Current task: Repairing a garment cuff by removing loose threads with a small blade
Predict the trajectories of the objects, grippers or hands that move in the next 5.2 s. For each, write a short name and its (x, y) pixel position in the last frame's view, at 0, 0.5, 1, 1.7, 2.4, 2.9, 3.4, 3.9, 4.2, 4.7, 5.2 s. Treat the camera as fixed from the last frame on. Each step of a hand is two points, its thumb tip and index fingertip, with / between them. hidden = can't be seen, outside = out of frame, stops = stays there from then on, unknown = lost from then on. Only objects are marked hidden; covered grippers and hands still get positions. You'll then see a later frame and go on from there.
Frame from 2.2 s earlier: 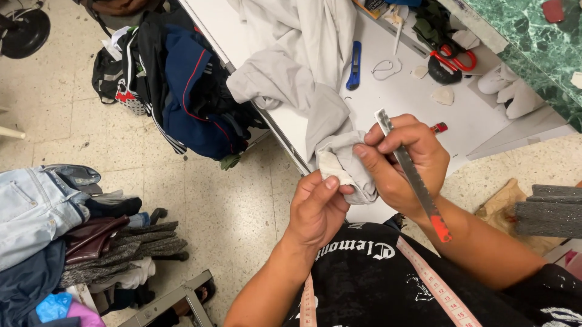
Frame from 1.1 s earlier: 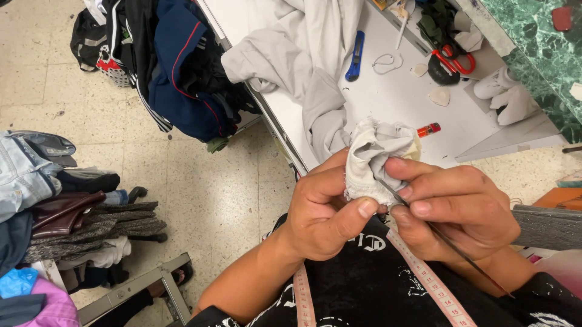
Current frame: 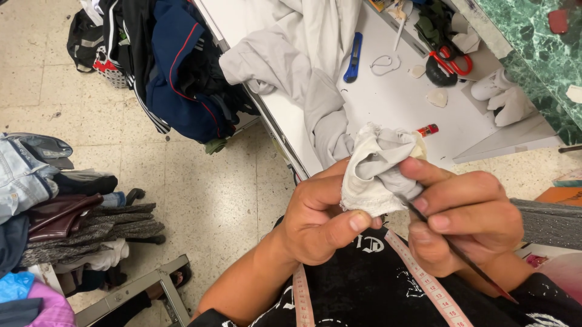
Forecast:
light gray garment with white cuff: (320, 88) (317, 89) (319, 87) (326, 81) (316, 62) (312, 59) (309, 62) (310, 67) (312, 66) (305, 110) (303, 118)
thin metal blade with red end: (457, 250) (452, 255) (451, 243) (454, 250) (389, 194) (374, 164) (380, 176) (391, 178) (440, 189) (423, 229) (433, 242)
left hand: (364, 218)/(376, 221) (359, 224)/(372, 224) (358, 235)/(377, 230) (348, 239)/(365, 237) (342, 181)/(351, 165) unknown
right hand: (422, 226)/(441, 219) (406, 222)/(427, 220) (414, 221)/(434, 216) (409, 218)/(423, 219) (345, 177)/(357, 173) (349, 176)/(363, 163) (351, 178)/(364, 177) (360, 170)/(369, 163) (411, 171)/(399, 167) (386, 198)/(378, 184) (396, 211)/(417, 211)

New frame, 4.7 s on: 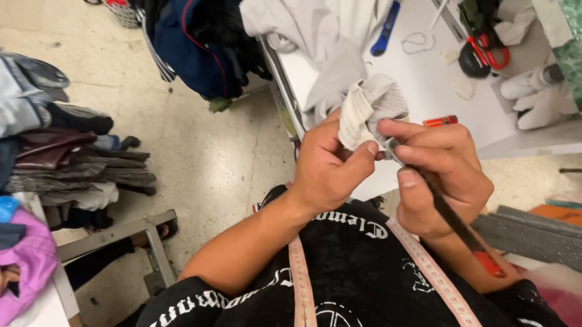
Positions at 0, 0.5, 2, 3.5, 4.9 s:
light gray garment with white cuff: (338, 59) (337, 66) (343, 44) (352, 46) (353, 35)
thin metal blade with red end: (443, 206) (450, 221) (460, 216) (461, 221) (416, 157)
left hand: (374, 145)/(377, 149) (387, 169)/(379, 166) (388, 174)/(392, 177) (380, 182)/(385, 190) (357, 127)/(339, 142)
right hand: (408, 169)/(401, 154) (415, 185)/(439, 187) (425, 194)/(448, 190) (427, 189)/(444, 189) (384, 117)/(402, 130)

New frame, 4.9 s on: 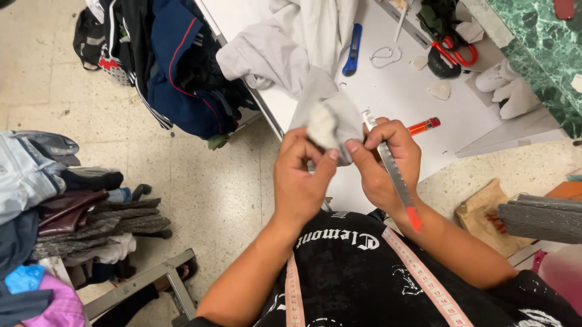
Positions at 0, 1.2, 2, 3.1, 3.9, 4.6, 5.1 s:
light gray garment with white cuff: (311, 73) (298, 74) (306, 46) (313, 66) (321, 65) (318, 74) (322, 66)
thin metal blade with red end: (393, 171) (387, 163) (382, 168) (413, 164) (425, 223) (426, 224) (467, 216)
left hand: (330, 153)/(318, 169) (338, 150)/(348, 164) (331, 142)/(337, 160) (344, 158)/(352, 173) (377, 177)/(390, 188) (376, 182)/(387, 199) (374, 169)/(387, 183)
right hand: (356, 138)/(375, 148) (352, 141)/(371, 137) (347, 150)/(365, 155) (378, 139)/(387, 139) (396, 201)/(416, 201) (406, 208)/(422, 209) (458, 209)/(466, 195)

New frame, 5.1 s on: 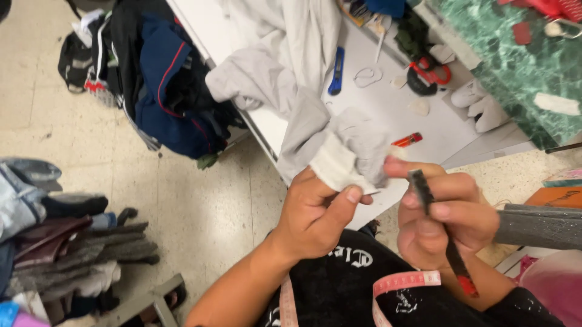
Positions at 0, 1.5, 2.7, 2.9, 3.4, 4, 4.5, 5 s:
light gray garment with white cuff: (302, 95) (315, 48) (307, 95) (307, 92) (302, 94) (303, 96) (301, 94) (299, 92)
thin metal blade with red end: (443, 233) (457, 229) (433, 222) (434, 226) (446, 227) (461, 232) (450, 226) (416, 183)
left hand: (355, 190)/(369, 202) (355, 151)/(366, 164) (370, 177)/(373, 197) (369, 179)/(368, 199) (367, 190)/(371, 208) (366, 203)/(374, 218) (356, 201)/(363, 219) (348, 158)/(351, 185)
right hand: (434, 225)/(440, 212) (426, 193)/(388, 172) (402, 198)/(424, 198) (401, 198)/(420, 201) (412, 204)/(440, 201) (440, 208)/(461, 210) (426, 205)/(444, 208) (346, 165)/(370, 157)

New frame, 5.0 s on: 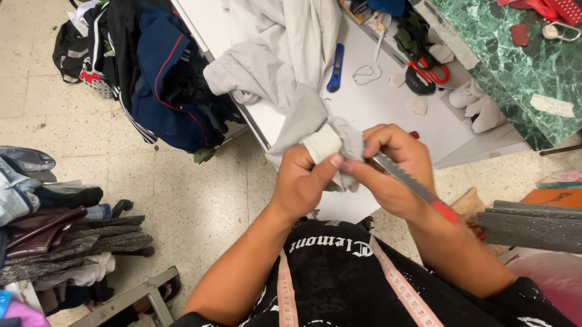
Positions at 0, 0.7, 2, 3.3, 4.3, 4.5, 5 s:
light gray garment with white cuff: (298, 89) (295, 87) (284, 103) (302, 121) stops
thin metal blade with red end: (414, 184) (388, 178) (410, 233) (423, 229) (432, 237) (434, 235) (423, 234)
left hand: (347, 157)/(349, 184) (337, 164)/(344, 176) (350, 183)/(358, 166) (361, 206)/(374, 180) (356, 221)/(361, 213) (356, 224)/(362, 214) (349, 219)/(358, 212)
right hand: (344, 165)/(369, 157) (351, 152)/(370, 158) (382, 210)/(381, 199) (398, 206)/(423, 207) (412, 220)/(436, 220) (417, 219)/(442, 221) (399, 216)/(422, 217)

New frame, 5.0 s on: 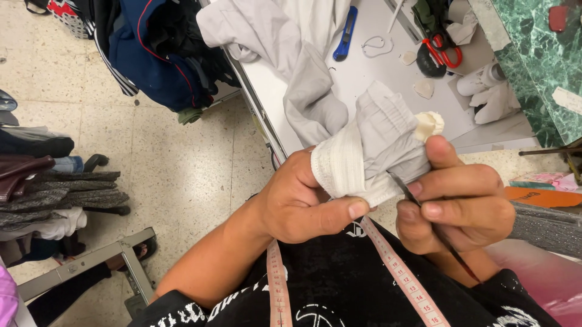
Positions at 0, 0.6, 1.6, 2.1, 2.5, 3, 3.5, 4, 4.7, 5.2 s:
light gray garment with white cuff: (316, 84) (320, 82) outside (310, 8) (309, 5) (309, 7) (302, 15) (306, 15) (311, 25) (324, 67)
thin metal blade with red end: (435, 228) (438, 231) (402, 138) (367, 155) (366, 161) (367, 169) (367, 167) (375, 168) (437, 190) (453, 228)
left hand: (359, 205)/(368, 197) (359, 211)/(374, 193) (357, 163)/(371, 124) (335, 145)/(335, 156) (315, 140)/(319, 160) (337, 154)/(320, 185) (320, 142)/(329, 145) (331, 162)/(332, 171) (366, 118)/(370, 131) (389, 179)/(400, 183)
right hand: (410, 206)/(436, 210) (413, 205)/(433, 207) (362, 142)/(384, 130) (340, 133)/(357, 141) (331, 141)/(354, 147) (336, 150)/(356, 152) (335, 151)/(355, 147) (346, 146)/(362, 145) (404, 150)/(391, 131) (422, 200)/(449, 195)

